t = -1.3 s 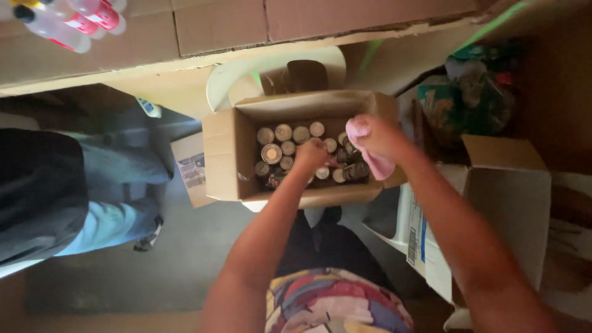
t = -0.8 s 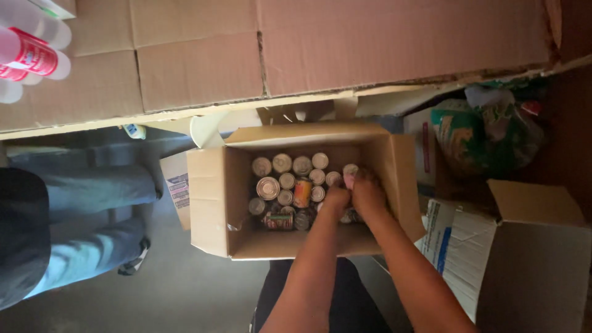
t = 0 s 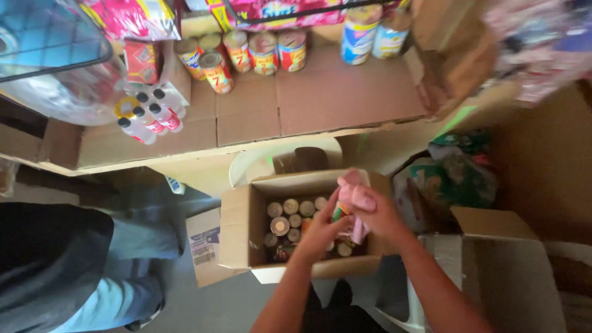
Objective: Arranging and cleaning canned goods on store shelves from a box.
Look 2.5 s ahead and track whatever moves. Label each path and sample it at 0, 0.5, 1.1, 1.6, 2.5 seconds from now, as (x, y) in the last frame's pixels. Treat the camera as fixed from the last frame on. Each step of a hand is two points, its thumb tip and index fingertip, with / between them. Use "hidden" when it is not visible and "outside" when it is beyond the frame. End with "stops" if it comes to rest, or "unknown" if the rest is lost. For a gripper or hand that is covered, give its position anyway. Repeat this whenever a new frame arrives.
pink cleaning cloth: (356, 198) (361, 196) (441, 185) outside hidden
Young's Town sardine can: (340, 211) (356, 206) (400, 193) hidden hidden
left hand: (347, 213)/(340, 191) (387, 219)/(355, 160) (411, 218)/(401, 148) unknown
right hand: (348, 202)/(351, 188) (369, 210)/(380, 164) (415, 180)/(429, 152) outside unknown

